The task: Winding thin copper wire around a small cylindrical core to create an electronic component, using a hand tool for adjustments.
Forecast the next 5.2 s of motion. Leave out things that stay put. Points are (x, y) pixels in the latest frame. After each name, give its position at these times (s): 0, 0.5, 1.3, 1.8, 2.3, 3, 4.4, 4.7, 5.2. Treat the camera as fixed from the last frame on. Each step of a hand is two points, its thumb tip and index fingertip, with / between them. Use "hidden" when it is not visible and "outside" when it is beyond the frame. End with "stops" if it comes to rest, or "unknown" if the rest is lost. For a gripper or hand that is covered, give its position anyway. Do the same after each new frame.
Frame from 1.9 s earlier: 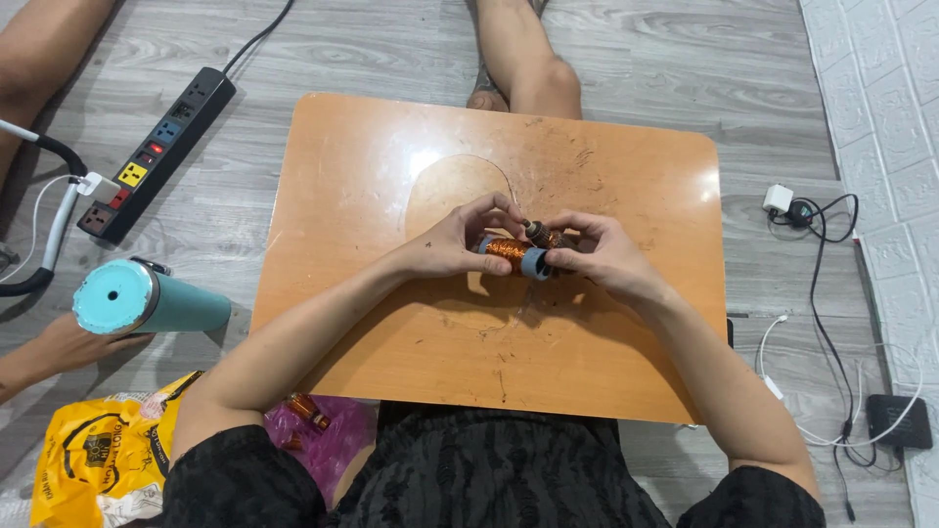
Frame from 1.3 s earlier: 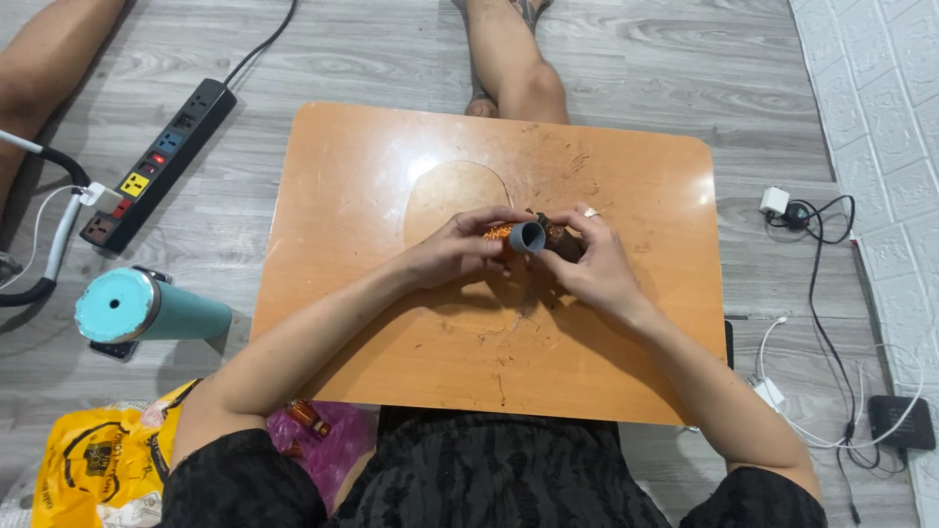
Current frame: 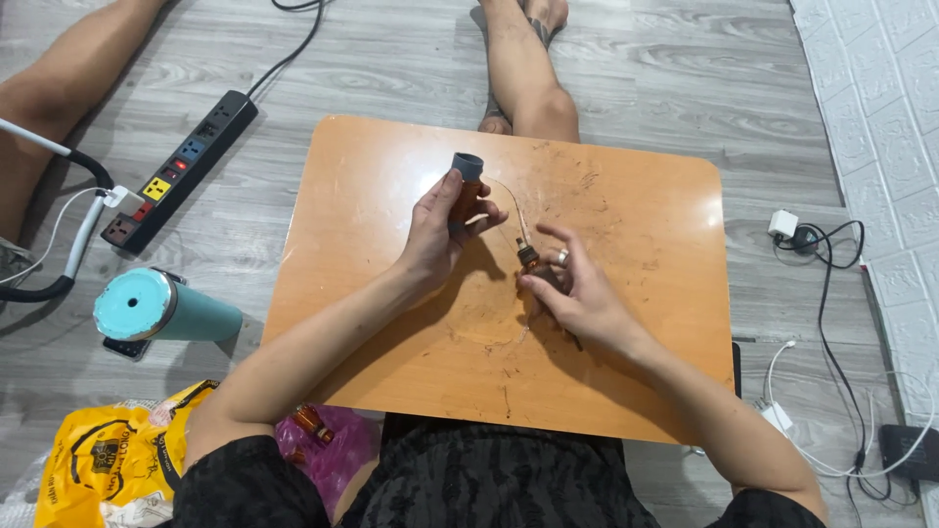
gray tube wound with copper wire: (464, 191) (461, 192) (450, 169) (427, 155) (417, 143) (387, 132) (363, 131) (399, 139) (402, 139)
dark motor rotor with copper wire: (543, 279) (559, 257) (567, 266) (558, 302) (613, 234) (584, 296) (626, 270) (619, 223) (576, 237)
left hand: (452, 172)/(474, 182) (462, 174)/(472, 180) (442, 155)/(461, 157) (420, 135)/(435, 143) (404, 130)/(426, 135) (370, 106)/(396, 117) (350, 110)/(381, 126) (394, 120)/(414, 130) (402, 116)/(411, 126)
right hand: (526, 283)/(537, 227) (539, 261)/(564, 206) (558, 280)/(573, 217) (549, 320)/(533, 236) (592, 245)/(633, 184) (577, 317)/(566, 226) (620, 286)/(604, 234) (607, 236)/(604, 189) (572, 248)/(557, 215)

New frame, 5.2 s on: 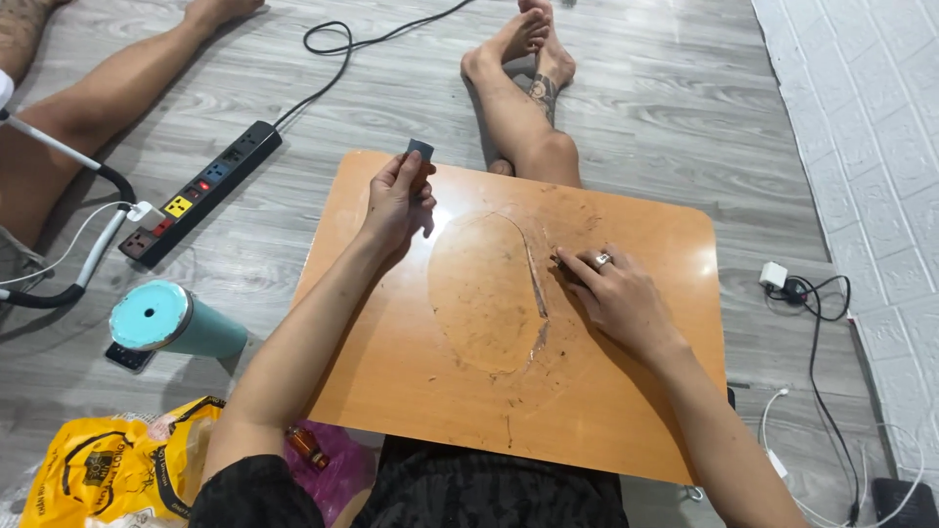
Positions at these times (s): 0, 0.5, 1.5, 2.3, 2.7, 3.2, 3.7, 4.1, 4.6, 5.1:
gray tube wound with copper wire: (415, 172) (413, 172) (549, 388) (499, 255) (517, 303) (500, 253) (521, 274) (525, 307) (512, 272) (515, 267)
dark motor rotor with copper wire: (575, 271) (577, 279) (592, 300) (575, 296) (572, 277) (574, 291) stops
left hand: (417, 150)/(424, 160) (411, 151)/(422, 160) (566, 415)/(577, 372) (522, 269)/(512, 245) (529, 283)/(540, 259) (523, 276)/(524, 231) (531, 293)/(533, 257) (530, 335)/(547, 271) (529, 301)/(537, 258) (531, 287)/(516, 245)
right hand: (570, 282)/(558, 250) (560, 291)/(569, 234) (531, 346)/(527, 344) (538, 301)/(524, 303) (559, 258)/(543, 258) (541, 288)/(527, 282) (550, 288)/(537, 294) (546, 282)/(539, 286) (540, 283)/(531, 276) (550, 292)/(543, 287)

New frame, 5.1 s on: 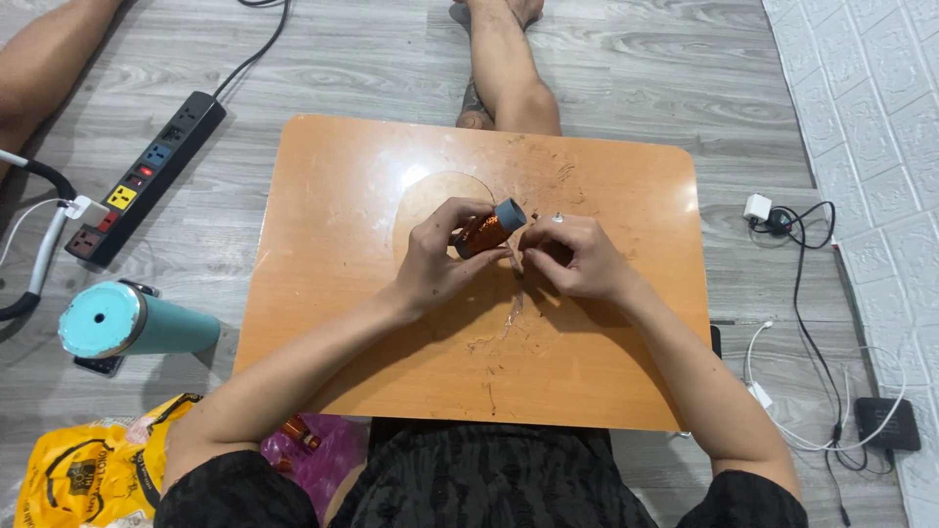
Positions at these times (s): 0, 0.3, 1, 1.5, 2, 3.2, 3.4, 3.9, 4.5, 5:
gray tube wound with copper wire: (490, 230) (490, 234) (503, 272) (500, 262) (502, 238) (402, 149) (386, 142) (478, 225) (498, 243) (467, 182)
dark motor rotor with copper wire: (558, 249) (555, 249) (563, 249) (561, 248) hidden (559, 195) (550, 216) (574, 230) (545, 223) (561, 231)
left hand: (508, 250)/(489, 207) (501, 247)/(489, 218) (516, 286)/(504, 262) (504, 287)/(517, 240) (498, 256)/(521, 217) (398, 155)/(392, 118) (393, 140)/(374, 112) (487, 230)/(495, 207) (500, 269)/(519, 217) (466, 199)/(475, 158)
right hand: (529, 253)/(522, 249) (521, 254)/(518, 253) (520, 250)/(519, 255) (523, 239)/(520, 237) (516, 250)/(516, 228) (551, 204)/(553, 193) (542, 225)/(539, 217) (543, 242)/(563, 199) (540, 227)/(539, 224) (548, 228)/(547, 241)

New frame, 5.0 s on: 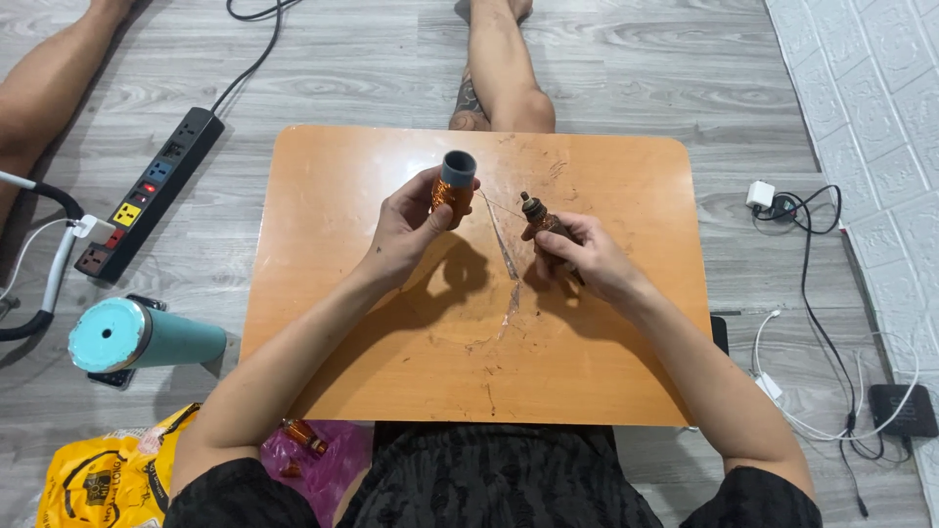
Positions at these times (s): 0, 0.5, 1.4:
gray tube wound with copper wire: (453, 189) (449, 189) (381, 147)
dark motor rotor with copper wire: (552, 232) (541, 263) (558, 244)
left hand: (453, 206)/(461, 164) (433, 193)/(454, 172) (360, 148)/(390, 130)
right hand: (538, 229)/(539, 243) (528, 287)/(509, 270) (540, 262)/(546, 252)

